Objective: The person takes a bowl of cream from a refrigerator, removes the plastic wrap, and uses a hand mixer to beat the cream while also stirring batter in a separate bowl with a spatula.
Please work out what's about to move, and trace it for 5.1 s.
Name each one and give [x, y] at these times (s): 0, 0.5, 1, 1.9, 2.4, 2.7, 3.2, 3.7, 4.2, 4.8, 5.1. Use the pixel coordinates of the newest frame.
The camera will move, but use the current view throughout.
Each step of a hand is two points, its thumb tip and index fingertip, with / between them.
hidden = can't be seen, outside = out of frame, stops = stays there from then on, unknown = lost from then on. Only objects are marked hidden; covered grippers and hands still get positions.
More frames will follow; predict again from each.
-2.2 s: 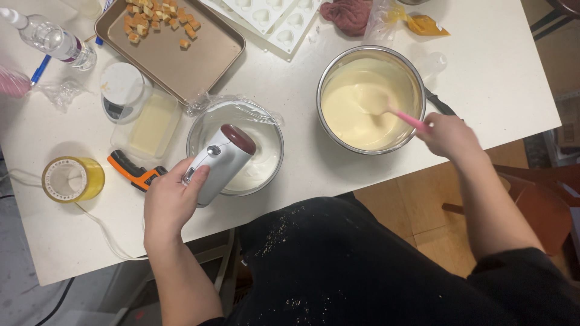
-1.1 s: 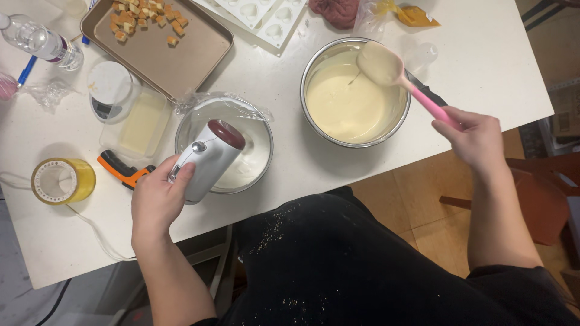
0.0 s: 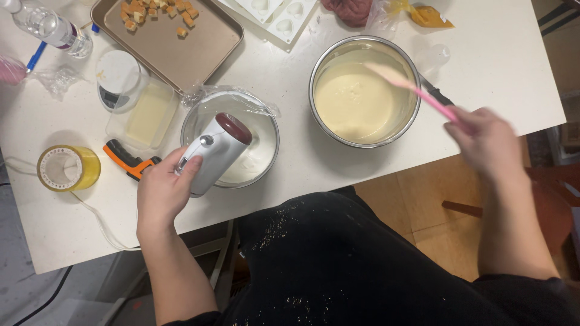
silver and maroon hand mixer: [214, 152] [214, 152] [213, 153] [218, 150] [215, 152] [215, 152] [213, 152] [213, 153] [217, 150] [200, 163] [209, 149]
pink-handled spatula: [417, 91] [394, 106] [385, 81] [338, 64] [385, 69] [393, 58] [373, 103] [372, 96] [383, 107] [382, 116] [384, 116]
left hand: [200, 157]/[193, 150] [201, 157]/[195, 150] [199, 158]/[193, 152] [205, 158]/[200, 150] [202, 158]/[195, 151] [203, 160]/[196, 150] [200, 157]/[193, 148] [199, 158]/[192, 151] [203, 157]/[197, 151] [185, 166]/[181, 159] [195, 155]/[191, 145]
right hand: [448, 129]/[450, 113] [418, 119]/[395, 106] [423, 93]/[417, 90] [363, 53]/[358, 55] [427, 62]/[418, 61] [434, 56]/[423, 57] [389, 103]/[399, 105] [407, 115]/[391, 102] [409, 120]/[394, 108] [414, 136]/[421, 117] [326, 151]/[326, 142]

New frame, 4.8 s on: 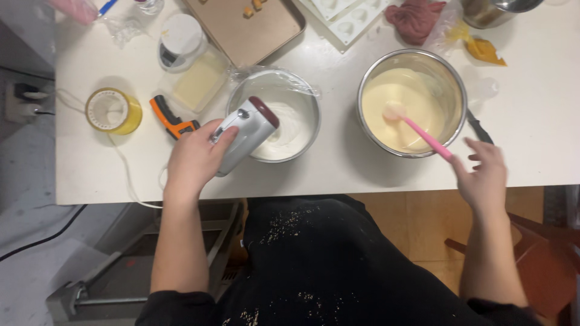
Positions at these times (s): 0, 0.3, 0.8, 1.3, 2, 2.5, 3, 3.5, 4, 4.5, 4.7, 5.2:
silver and maroon hand mixer: [245, 132] [258, 122] [242, 131] [264, 113] [265, 118] [264, 117] [253, 116] stops
left hand: [236, 129]/[230, 124] [247, 121]/[242, 113] [226, 132]/[223, 126] [251, 111]/[245, 107] [243, 115]/[250, 104] [246, 117]/[243, 104] [223, 153]/[206, 136] [241, 195]/[239, 183] [254, 236]/[254, 219] [298, 234]/[298, 220] [279, 220]/[279, 212] [170, 106]/[174, 107]
right hand: [450, 157]/[461, 140] [359, 154]/[359, 145] [336, 139]/[315, 145] [340, 153]/[326, 163] [353, 143]/[341, 156] [347, 138]/[340, 151] [337, 150]/[336, 159] [314, 180]/[315, 185] [337, 239]/[338, 243] [363, 252]/[361, 257] [376, 246]/[374, 251] [374, 216]/[373, 221]

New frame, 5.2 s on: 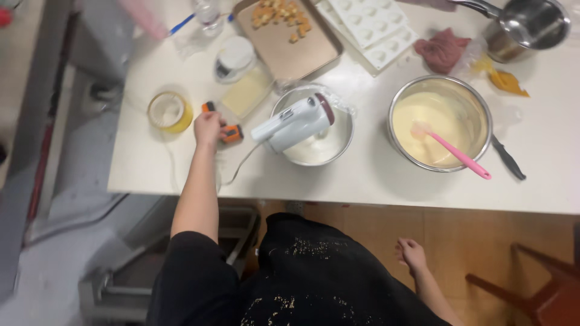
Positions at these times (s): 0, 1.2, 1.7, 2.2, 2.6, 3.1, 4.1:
clear rectangular plastic container: [246, 92] [307, 16] [527, 206] outside outside outside [561, 132]
left hand: [220, 110]/[221, 113] [263, 57]/[263, 59] [478, 211]/[470, 197] [524, 236]/[508, 211] [574, 204]/[556, 182] [563, 170]/[535, 156] [474, 248]/[457, 243]
right hand: [396, 233]/[394, 238] [401, 247]/[396, 250] [480, 305]/[473, 307] [552, 279]/[575, 243] [579, 247]/outside outside [569, 233]/[556, 236]

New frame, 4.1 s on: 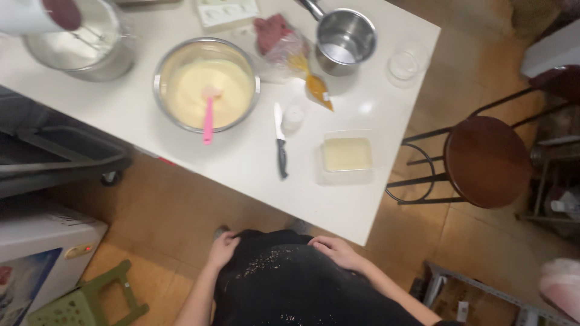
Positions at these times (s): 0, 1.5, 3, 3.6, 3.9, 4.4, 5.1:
silver and maroon hand mixer: [36, 15] [36, 15] [81, 48] [60, 44] [87, 46] [74, 36] [77, 45]
metal bowl of white cream: [80, 38] [80, 38] [80, 38] [80, 38] [80, 38] [80, 38] [83, 26]
left hand: [241, 235]/[237, 228] outside [9, 22]/[34, 20] outside/[8, 7] [8, 19]/[22, 14] outside outside/[4, 0]
right hand: [315, 246]/[310, 247] [166, 152]/[168, 153] [147, 103]/[150, 105] [145, 103]/[149, 106] [146, 103]/[150, 106] [120, 93]/[122, 98] [142, 70]/[139, 80]

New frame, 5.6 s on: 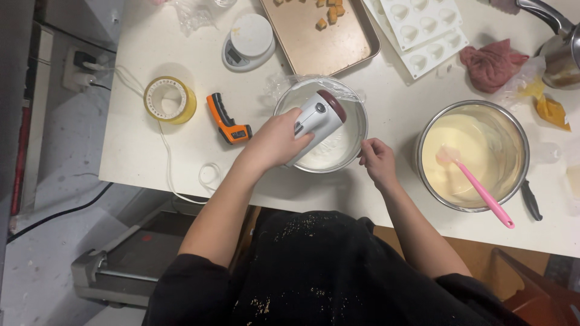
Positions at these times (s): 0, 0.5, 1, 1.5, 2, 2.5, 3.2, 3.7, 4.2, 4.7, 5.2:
left hand: [311, 137]/[301, 124] [316, 140]/[307, 126] [320, 139]/[308, 114] [323, 142]/[316, 117] [314, 142]/[308, 112] [319, 145]/[307, 105] outside outside outside outside outside
right hand: [363, 140]/[359, 149] [363, 140]/[359, 149] [363, 141]/[358, 149] [364, 141]/[359, 149] [363, 141]/[357, 149] [371, 144]/[364, 153] [365, 162]/[362, 165] [363, 172]/[361, 176] [359, 173]/[358, 177] [358, 174]/[356, 177] [355, 176]/[353, 179]

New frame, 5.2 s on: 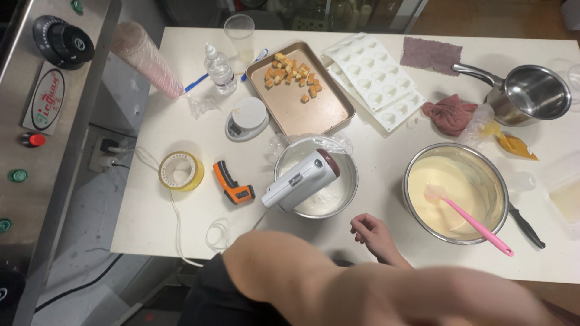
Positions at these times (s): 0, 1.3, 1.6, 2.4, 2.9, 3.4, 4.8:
silver and maroon hand mixer: [303, 180] [315, 217] [335, 199] [331, 213] [316, 193] [321, 188] [341, 213]
metal bowl of white cream: [315, 177] [328, 204] [334, 204] [333, 203] [325, 205] [327, 198] [338, 191]
left hand: outside/[496, 321] [315, 228]/[307, 223] [339, 217]/[332, 209] [341, 221]/[332, 213] [329, 202]/[315, 199] [329, 197]/[319, 192] [356, 230]/[345, 219]
right hand: [354, 222]/[353, 226] [358, 227]/[354, 233] [363, 225]/[361, 232] [359, 220]/[358, 228] [358, 206]/[359, 215] [358, 203]/[360, 213] [362, 213]/[355, 216]

